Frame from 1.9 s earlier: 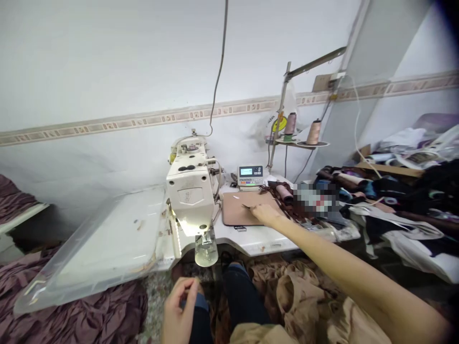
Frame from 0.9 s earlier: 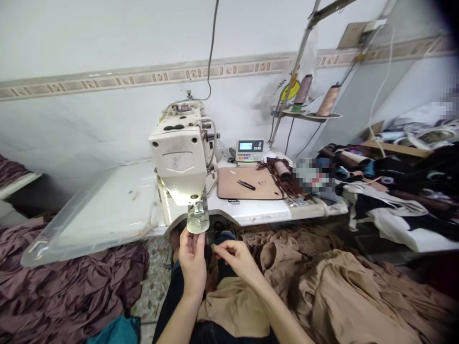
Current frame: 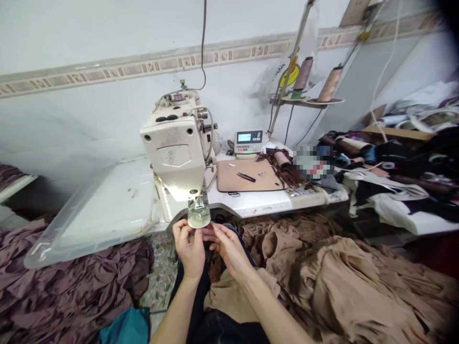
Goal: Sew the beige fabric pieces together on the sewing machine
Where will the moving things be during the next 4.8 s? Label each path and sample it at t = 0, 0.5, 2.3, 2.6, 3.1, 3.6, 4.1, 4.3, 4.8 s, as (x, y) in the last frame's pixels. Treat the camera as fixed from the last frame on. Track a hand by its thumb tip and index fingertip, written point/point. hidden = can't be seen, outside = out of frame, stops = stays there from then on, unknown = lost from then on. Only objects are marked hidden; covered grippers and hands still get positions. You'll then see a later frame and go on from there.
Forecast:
metal bobbin case: hidden (216, 245) hidden hidden hidden (203, 266) (207, 266) (205, 268) (202, 267)
bobbin wound with thread: (260, 174) (260, 174) hidden hidden (263, 171) (242, 208) (210, 268) (207, 270) (200, 270)
left hand: (198, 226)/(199, 231) (214, 250)/(215, 249) unknown
right hand: (213, 226)/(206, 226) (220, 239)/(213, 248) (260, 175)/(259, 174) (258, 179)/(259, 173) (266, 175)/(261, 171) (242, 210)/(239, 205) (217, 270)/(217, 263) (214, 273)/(214, 265) (212, 272)/(206, 263)

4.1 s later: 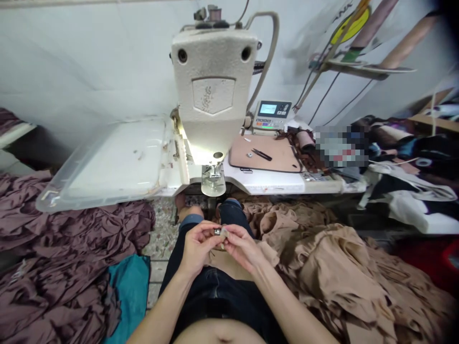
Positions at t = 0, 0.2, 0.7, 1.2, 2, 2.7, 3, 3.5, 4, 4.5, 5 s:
metal bobbin case: (217, 231) (214, 232) (211, 231) (215, 232) (216, 238) (221, 238) (221, 240) (223, 240) (225, 246) (223, 244) (216, 234)
bobbin wound with thread: (223, 233) (220, 234) (214, 234) hidden hidden hidden hidden hidden hidden hidden hidden
left hand: (222, 237)/(219, 229) (220, 237)/(215, 231) (216, 234)/(212, 227) (216, 234)/(213, 227) (217, 237)/(215, 232) (224, 246)/(220, 239) (223, 246)/(218, 240) (222, 243)/(225, 239) (224, 250)/(228, 246) (222, 249)/(225, 245) (212, 233)/(212, 229)
right hand: (226, 235)/(225, 230) (223, 238)/(222, 231) (221, 237)/(215, 228) (226, 243)/(219, 228) (219, 243)/(217, 251) (224, 231)/(225, 240) (218, 229)/(224, 238) (234, 232)/(225, 241) (230, 232)/(219, 233) (228, 232)/(216, 231) (220, 235)/(218, 248)

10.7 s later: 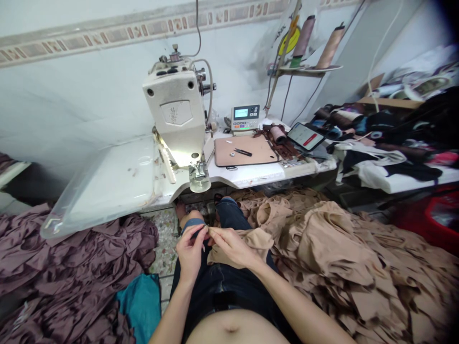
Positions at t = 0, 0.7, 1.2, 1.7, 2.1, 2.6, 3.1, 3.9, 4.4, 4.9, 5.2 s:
metal bobbin case: (207, 228) (207, 229) (207, 229) (208, 229) (208, 229) (210, 230) (208, 228) (210, 224) (205, 208) (191, 195) (195, 195)
left hand: (205, 230)/(203, 227) (204, 231)/(203, 228) (205, 231)/(204, 228) (206, 231)/(205, 229) (206, 232)/(205, 229) (207, 234)/(209, 232) (207, 231)/(207, 227) (210, 228)/(211, 224) (204, 211)/(203, 214) (199, 189)/(197, 193) (202, 187)/(200, 192)
right hand: (210, 232)/(211, 245) (210, 233)/(210, 246) (210, 234)/(210, 247) (210, 234)/(211, 246) (210, 235)/(213, 247) (214, 228)/(210, 242) (234, 205)/(227, 214) (208, 231)/(206, 225) (216, 243)/(207, 229) (244, 217)/(242, 221) (250, 225)/(248, 227)

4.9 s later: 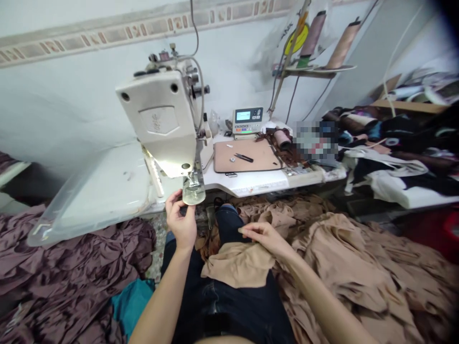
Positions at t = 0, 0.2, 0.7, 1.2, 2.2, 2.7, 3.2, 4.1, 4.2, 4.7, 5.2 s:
beige fabric garment: (238, 265) (238, 265) (239, 266) (235, 262) (211, 247) (202, 232) (203, 226) (198, 213) (195, 214) (191, 216) (209, 275)
right hand: (242, 231)/(240, 234) (249, 240)/(247, 241) (250, 263)/(255, 262) (242, 247)/(244, 257) (213, 227)/(218, 237) (209, 211)/(211, 220) (213, 198)/(215, 205) (221, 198)/(223, 200) (222, 206)/(223, 211) (181, 227)/(184, 217) (197, 262)/(215, 270)

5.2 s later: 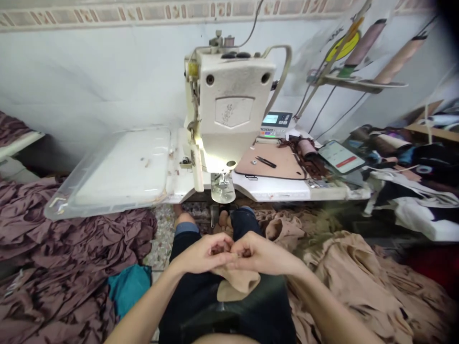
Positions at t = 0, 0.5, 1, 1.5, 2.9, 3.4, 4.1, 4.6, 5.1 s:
beige fabric garment: (235, 277) (228, 239) (229, 223) (233, 209) (359, 271) (373, 264) hidden hidden hidden
beige fabric garment: hidden hidden hidden hidden (292, 234) (292, 239) (278, 262) (239, 245) (228, 244)
left hand: (232, 256)/(231, 252) (213, 221)/(219, 219) (216, 196)/(208, 199) (218, 181)/(208, 182) (218, 260)/(212, 259) (236, 259)/(237, 257) (287, 263)/(279, 235) (221, 235)/(218, 235) (219, 220)/(217, 226)
right hand: (227, 262)/(242, 273) (237, 219)/(238, 229) (241, 196)/(241, 206) (243, 184)/(243, 194) (369, 278)/(390, 298) (292, 227)/(292, 222) (277, 247)/(283, 255) (254, 236)/(251, 242) (244, 219)/(244, 224)

